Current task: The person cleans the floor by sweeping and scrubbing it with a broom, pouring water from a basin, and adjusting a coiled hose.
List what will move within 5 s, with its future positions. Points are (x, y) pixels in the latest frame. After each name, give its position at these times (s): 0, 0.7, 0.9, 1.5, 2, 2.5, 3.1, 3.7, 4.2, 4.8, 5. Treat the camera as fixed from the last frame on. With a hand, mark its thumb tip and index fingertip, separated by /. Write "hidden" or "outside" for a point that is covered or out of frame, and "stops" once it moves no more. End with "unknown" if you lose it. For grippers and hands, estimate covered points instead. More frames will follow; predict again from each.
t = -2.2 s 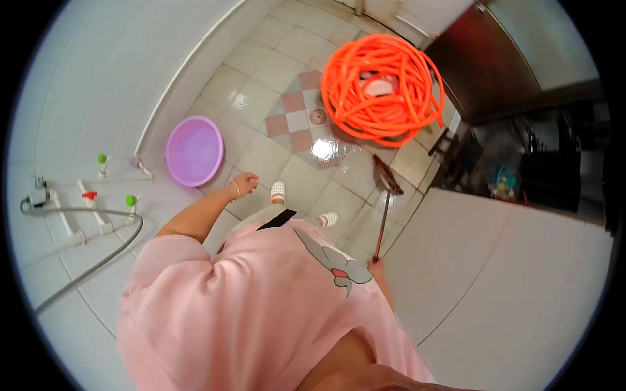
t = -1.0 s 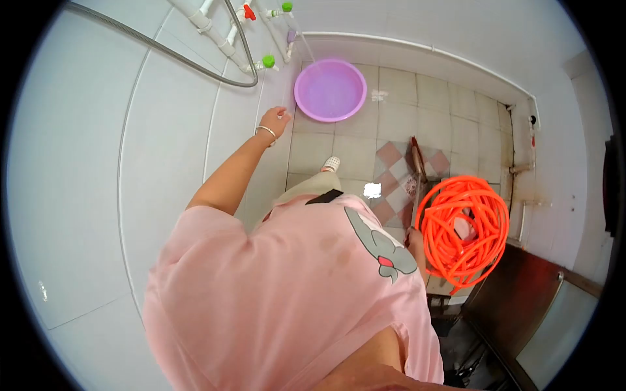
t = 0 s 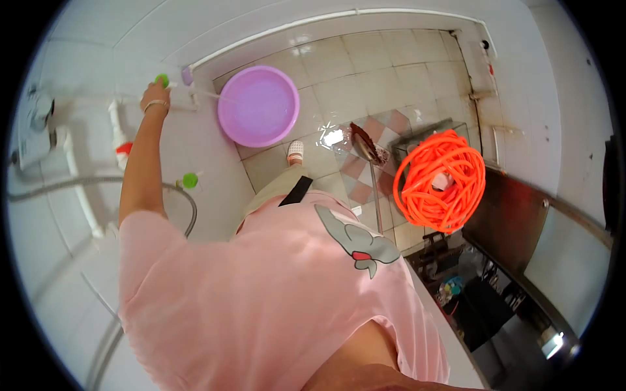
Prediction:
broom with brown bristles and metal handle: (373, 169) (374, 163) (371, 161) (369, 161) (379, 165) (377, 165) (375, 156) (376, 89) (345, 81) (339, 104) (338, 106)
left hand: (169, 89)/(162, 79) (169, 73)/(159, 80) (169, 75)/(159, 80) (175, 95)/(174, 87) (172, 79)/(169, 72) (170, 79)/(165, 74) (161, 88)/(170, 75) (288, 134)/(280, 131) (270, 142)/(264, 146) (260, 135)/(263, 140) (257, 136)/(260, 138)
right hand: (379, 238)/(379, 238) (393, 226)/(393, 230) (391, 223)/(391, 227) (385, 221)/(385, 223) (385, 221)/(384, 223) (381, 221)/(380, 222) (385, 219)/(385, 215) (400, 146)/(404, 140) (369, 143)/(371, 133) (368, 175)/(371, 163) (371, 175)/(374, 163)

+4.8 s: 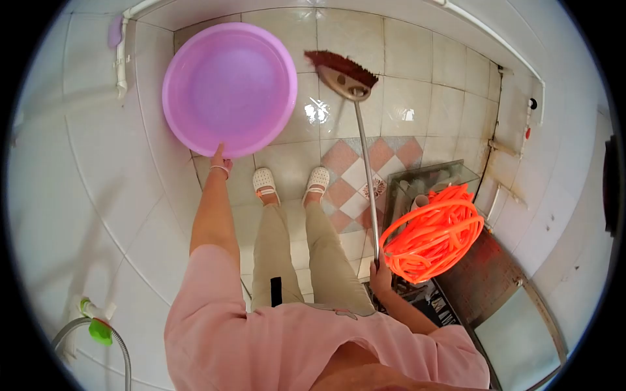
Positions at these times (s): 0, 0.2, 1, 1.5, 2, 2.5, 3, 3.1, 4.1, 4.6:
broom with brown bristles and metal handle: (362, 132) (358, 132) (363, 139) (316, 125) (336, 157) (386, 146) (428, 115) (422, 124) (403, 156) (239, 71)
purple plastic basin: (230, 90) (230, 89) (220, 132) (224, 162) (239, 187) (262, 183) (278, 181) (279, 181) (224, 114) (202, 160)
left hand: (220, 142)/(224, 147) (215, 146)/(220, 148) (200, 163)/(209, 163) (231, 203)/(238, 205) (241, 220)/(247, 221) (239, 200)/(235, 205) (234, 216)/(224, 214) (228, 217)/(221, 215) (190, 150)/(197, 148) (194, 195)/(203, 193)
right hand: (374, 264)/(383, 248) (377, 261)/(385, 246) (392, 266)/(400, 246) (378, 200)/(378, 177) (386, 262)/(391, 248) (391, 258)/(393, 248) (396, 204)/(393, 203) (384, 223)/(383, 222) (400, 289)/(399, 287) (325, 182)/(333, 172)

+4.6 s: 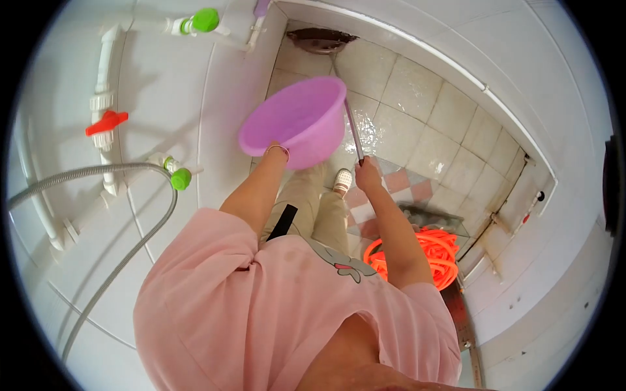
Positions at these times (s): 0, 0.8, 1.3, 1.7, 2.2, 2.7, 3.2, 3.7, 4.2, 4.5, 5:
broom with brown bristles and metal handle: (341, 86) (320, 115) (310, 111) (293, 178) (281, 218) (293, 152) (298, 121) (324, 129) (449, 163) (444, 200) (479, 193)
purple plastic basin: (293, 122) (277, 165) (277, 194) (259, 221) (250, 243) (256, 231) (266, 211) (274, 207) (285, 192) (305, 176) (315, 117)
left hand: (272, 140)/(278, 142) (265, 194)/(271, 195) (263, 223)/(267, 223) (251, 252)/(255, 253) (243, 269)/(247, 269) (246, 263)/(249, 265) (253, 243)/(256, 244) (252, 238)/(255, 241) (253, 221)/(258, 225) (265, 204)/(267, 208) (281, 133)/(282, 134)
right hand: (360, 166)/(366, 164) (357, 180)/(361, 166) (337, 170)/(342, 159) (334, 242)/(337, 229) (329, 271)/(331, 272) (304, 200)/(303, 206) (303, 168)/(301, 176) (302, 166)/(300, 174) (422, 180)/(418, 184) (406, 230)/(402, 235) (447, 217)/(443, 226)

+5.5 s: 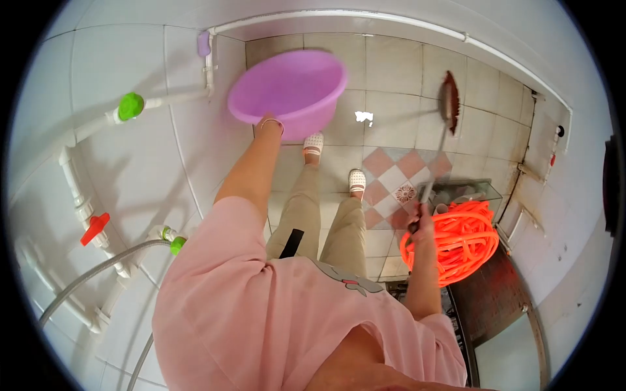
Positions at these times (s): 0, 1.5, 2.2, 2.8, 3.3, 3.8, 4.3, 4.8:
broom with brown bristles and metal handle: (441, 145) (452, 180) (451, 208) (456, 220) (449, 233) (502, 184) (486, 124) (467, 80)
purple plastic basin: (288, 93) (318, 69) stops
green tap knob: (132, 105) (132, 103) (131, 109) (142, 152) (142, 152) hidden hidden hidden
left hand: (265, 115)/(268, 118) (157, 121)/(143, 95) (144, 103)/(122, 114) (286, 183)/(244, 126) (335, 226)/(313, 181) (477, 179)/(458, 177) (466, 110)/(456, 109) (445, 83)/(435, 83)
right hand: (424, 203)/(418, 205) (422, 218)/(420, 216) (411, 252)/(411, 246) (421, 255)/(419, 250) (411, 269)/(409, 264) (468, 183)/(461, 184) (439, 96)/(430, 97) (433, 73)/(424, 79)

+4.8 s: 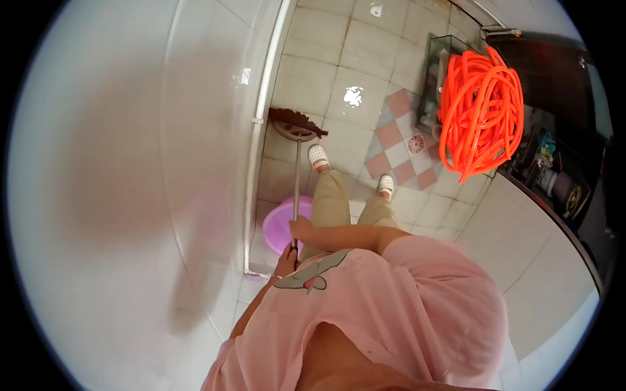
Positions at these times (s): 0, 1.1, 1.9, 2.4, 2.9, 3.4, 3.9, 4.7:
broom with brown bristles and metal handle: (297, 166) (339, 20) outside outside outside outside outside (448, 2)
left hand: (295, 251)/(296, 242) (326, 78)/(334, 84) (376, 10)/(379, 18) outside outside outside outside outside
right hand: (291, 223)/(295, 227) (324, 69)/(326, 72) (356, 15)/(357, 19) outside outside outside outside outside/(412, 1)

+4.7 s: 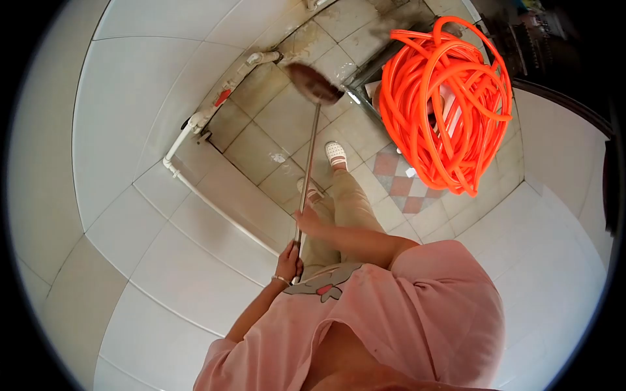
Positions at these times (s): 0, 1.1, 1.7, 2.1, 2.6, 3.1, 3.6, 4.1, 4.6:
broom with brown bristles and metal handle: (312, 145) (245, 173) (219, 202) (214, 198) (225, 192) (249, 167) (265, 198) (297, 150) (318, 163)
left hand: (296, 247)/(298, 241) (252, 245)/(256, 240) (243, 266)/(247, 259) (233, 251)/(239, 245) (240, 255)/(245, 250) (259, 238)/(263, 236) (276, 281)/(274, 271) (286, 222)/(283, 211) (308, 243)/(306, 235)
right hand: (299, 208)/(301, 206) (266, 216)/(268, 215) (249, 237)/(251, 235) (243, 224)/(245, 223) (257, 217)/(258, 215) (268, 195)/(272, 194) (275, 243)/(278, 243) (289, 189)/(290, 196) (301, 211)/(304, 211)

